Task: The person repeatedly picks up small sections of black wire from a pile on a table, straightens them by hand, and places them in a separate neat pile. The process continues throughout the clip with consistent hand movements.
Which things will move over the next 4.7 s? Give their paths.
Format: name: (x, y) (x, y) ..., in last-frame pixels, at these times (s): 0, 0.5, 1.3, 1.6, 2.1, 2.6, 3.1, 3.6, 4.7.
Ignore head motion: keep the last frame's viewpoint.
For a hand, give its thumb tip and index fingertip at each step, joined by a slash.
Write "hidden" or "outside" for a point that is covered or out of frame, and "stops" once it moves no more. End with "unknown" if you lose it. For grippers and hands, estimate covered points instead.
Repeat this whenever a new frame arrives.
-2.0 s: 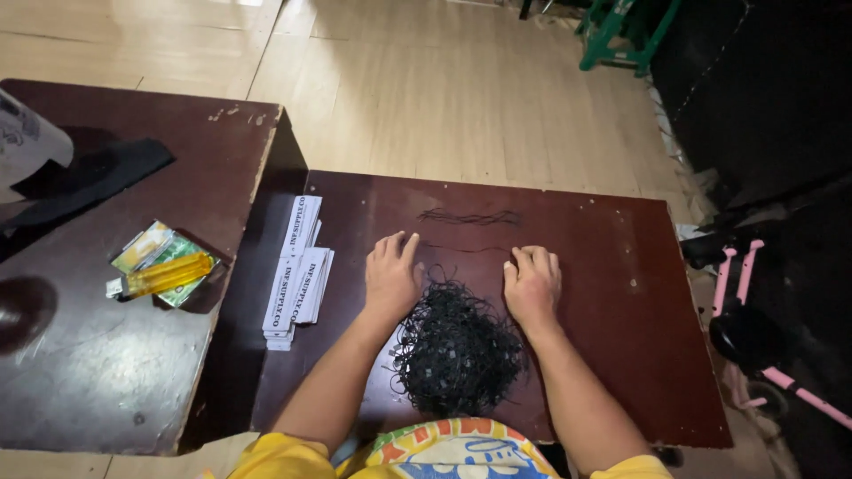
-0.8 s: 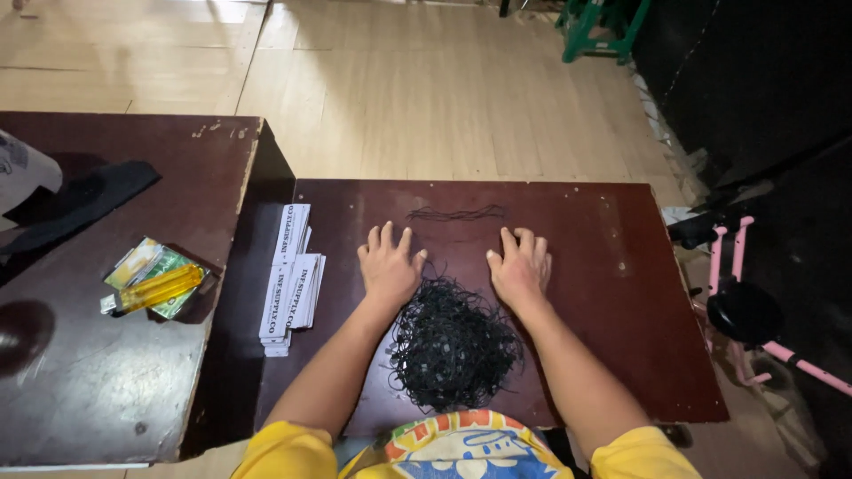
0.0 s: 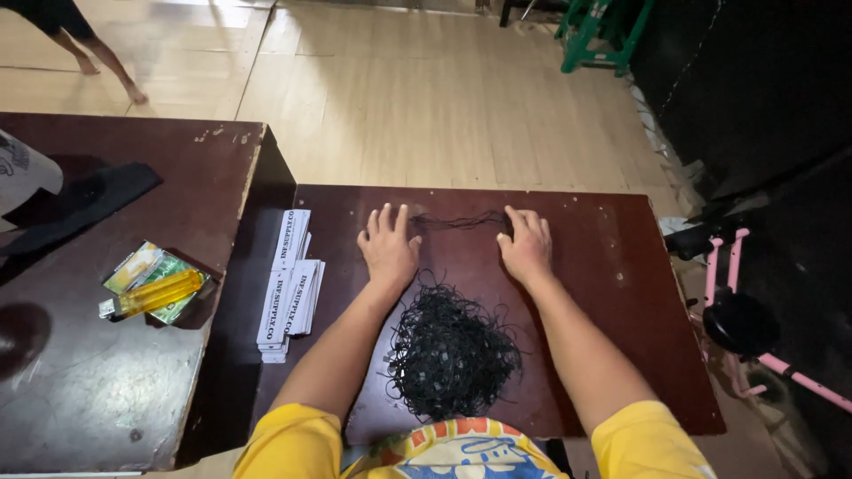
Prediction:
thin black wire strand: hidden hidden hidden hidden hidden (474, 311) (480, 310) (491, 282) (463, 248)
left hand: (417, 243)/(404, 209) (414, 228)/(413, 212) (416, 221)/(411, 219) (393, 236)/(392, 218) (460, 305)/(457, 287) (475, 322)/(471, 310) (485, 320)/(487, 281) (454, 292)/(460, 292) (415, 266)/(410, 247)
right hand: (502, 237)/(508, 210) (526, 233)/(508, 207) (494, 228)/(495, 214) (507, 245)/(502, 236) (477, 313)/(475, 317) (479, 307)/(480, 304) (484, 311)/(481, 312) (533, 270)/(529, 265) (517, 265)/(515, 255)

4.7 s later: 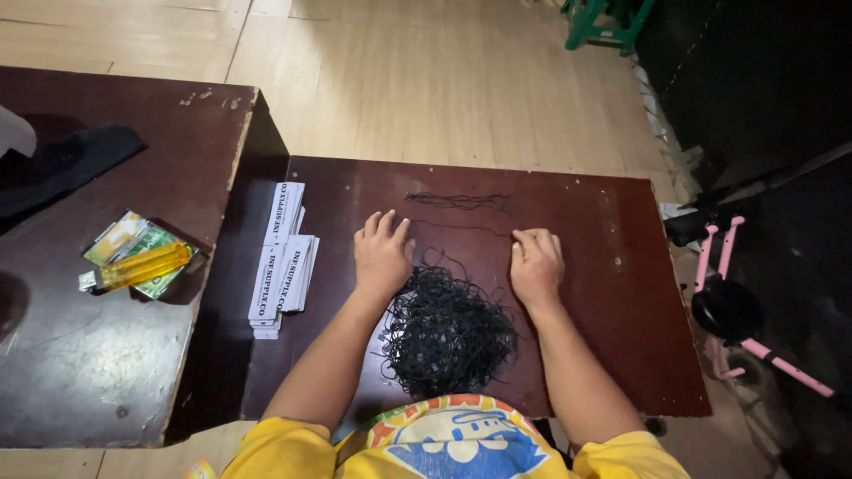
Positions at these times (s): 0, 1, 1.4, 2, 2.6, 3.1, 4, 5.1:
thin black wire strand: (462, 226) (459, 199) hidden hidden hidden hidden hidden hidden
thin black wire strand: hidden hidden hidden (454, 258) (480, 271) (477, 265) (477, 269) (465, 243)
left hand: (412, 243)/(408, 224) (422, 223)/(404, 196) (432, 232)/(424, 197) (417, 224)/(411, 193) (483, 297)/(485, 257) (452, 271)/(454, 270) (469, 292)/(472, 276) (416, 243)/(420, 234)
right hand: (516, 245)/(515, 235) (496, 222)/(511, 205) (506, 213)/(510, 180) (474, 268)/(469, 262) (483, 267)/(483, 269) (509, 254)/(502, 250) (493, 266)/(474, 256) (517, 248)/(514, 235)

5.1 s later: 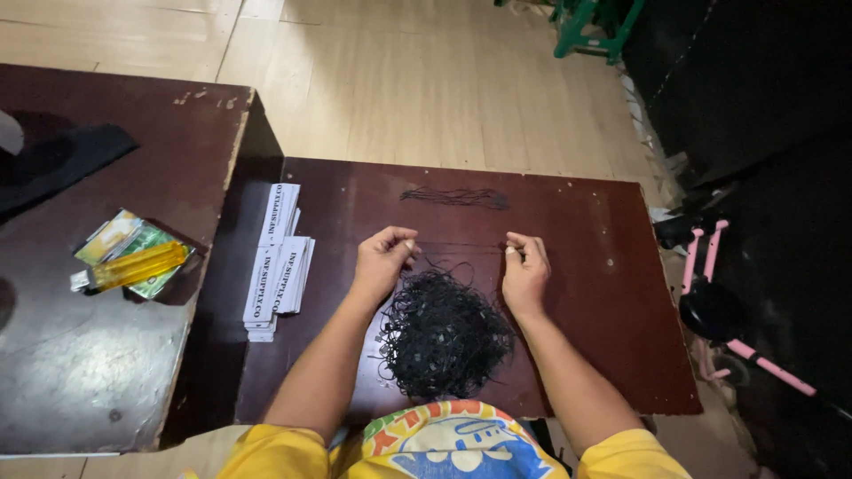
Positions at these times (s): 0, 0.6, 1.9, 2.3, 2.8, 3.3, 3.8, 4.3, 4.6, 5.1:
thin black wire strand: (461, 245) (453, 241) (454, 227) (455, 203) hidden hidden hidden hidden hidden hidden
left hand: (412, 245)/(416, 236) (382, 233)/(386, 222) (403, 241)/(403, 225) (421, 226)/(402, 201) (420, 226)/(404, 198) (398, 254)/(402, 247) (406, 284)/(408, 271) (429, 261)/(429, 246) (442, 272)/(445, 259) (437, 268)/(444, 262)
right hand: (511, 249)/(509, 236) (522, 246)/(521, 228) (494, 245)/(502, 227) (492, 227)/(506, 209) (500, 229)/(514, 207) (513, 233)/(510, 223) (513, 232)/(510, 222) (490, 251)/(485, 244) (443, 289)/(449, 284) (464, 270)/(464, 265)

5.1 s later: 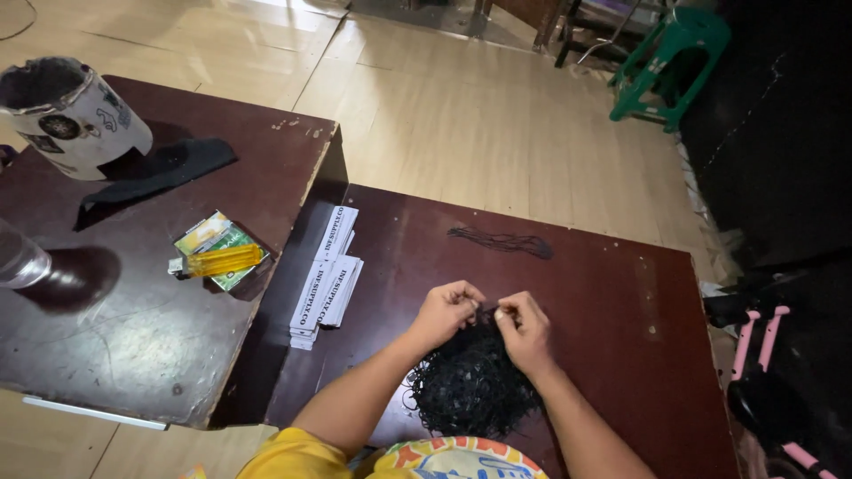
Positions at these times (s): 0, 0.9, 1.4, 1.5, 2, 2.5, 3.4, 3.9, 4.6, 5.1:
thin black wire strand: (489, 309) (521, 301) (495, 273) (495, 272) (496, 273) (499, 255) (500, 246) hidden hidden hidden
left hand: (474, 305)/(481, 300) (491, 320)/(495, 324) (452, 266)/(447, 260) (445, 262)/(446, 252) (454, 277)/(449, 256) (462, 269)/(450, 243) (465, 264)/(447, 230) (476, 281)/(469, 247) (470, 267)/(460, 241) (491, 323)/(491, 308)
right hand: (500, 311)/(501, 306) (568, 292)/(564, 295) (542, 281)/(542, 275) (546, 279)/(546, 273) (540, 290)/(546, 280) (528, 283)/(548, 266) (531, 278)/(550, 261) (535, 268)/(544, 240) (484, 332)/(481, 311) (494, 323)/(497, 318)

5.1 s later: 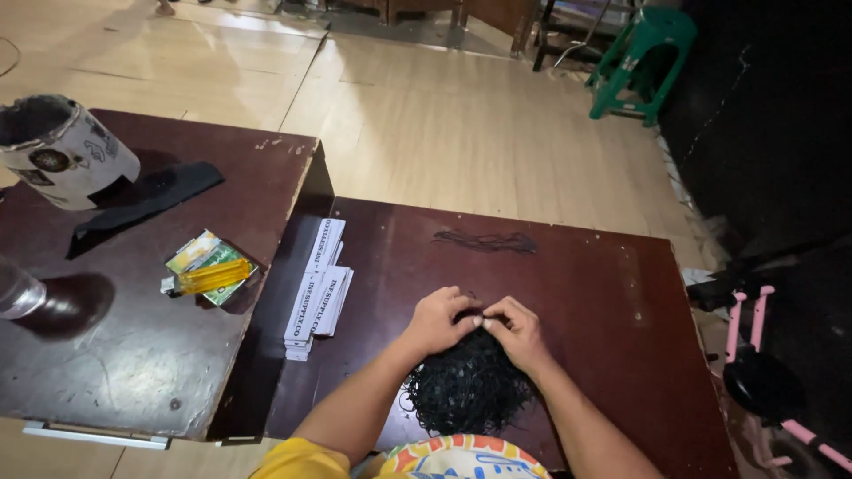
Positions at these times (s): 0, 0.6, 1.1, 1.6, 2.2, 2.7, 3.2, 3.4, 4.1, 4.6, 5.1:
thin black wire strand: (481, 315) (482, 307) (492, 310) (503, 314) (476, 283) (475, 280) (476, 280) (478, 269) (485, 246) hidden hidden
left hand: (480, 321)/(478, 307) (473, 312)/(477, 286) (479, 328)/(480, 327) (492, 335)/(491, 335) (439, 273)/(429, 271) (407, 265)/(414, 252) (431, 280)/(430, 268) (440, 281)/(432, 262) (455, 264)/(437, 240) (467, 301)/(469, 289) (450, 305)/(444, 304)
right hand: (483, 321)/(485, 316) (500, 311)/(496, 312) (519, 302)/(517, 299) (522, 299)/(519, 299) (515, 288)/(517, 286) (543, 287)/(538, 273) (525, 292)/(518, 285) (515, 289)/(521, 273) (521, 274)/(535, 251) (484, 330)/(478, 317) (487, 328)/(482, 321)

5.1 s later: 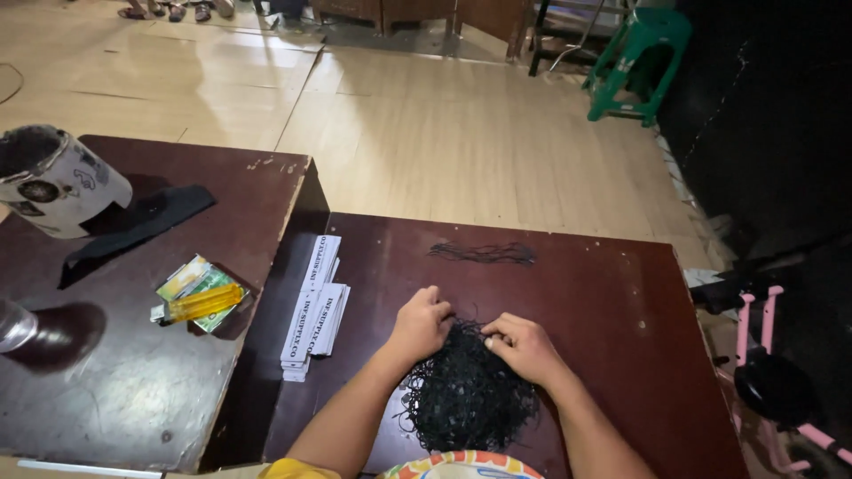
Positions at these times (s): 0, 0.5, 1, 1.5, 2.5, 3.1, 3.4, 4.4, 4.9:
thin black wire strand: hidden hidden hidden (475, 326) (482, 302) (475, 298) (474, 295) (476, 291) (476, 271)
left hand: (450, 320)/(444, 319) (436, 318)/(431, 311) (441, 317)/(433, 312) (475, 321)/(467, 318) (436, 295)/(432, 294) (435, 290)/(427, 288) (429, 286)/(421, 288) (448, 308)/(431, 285) (446, 293)/(424, 266)
right hand: (488, 343)/(483, 335) (489, 334)/(482, 329) (486, 342)/(478, 334) (476, 340)/(478, 326) (534, 302)/(536, 295) (514, 301)/(516, 297) (521, 293)/(525, 293) (518, 309)/(519, 299) (512, 298)/(519, 279)

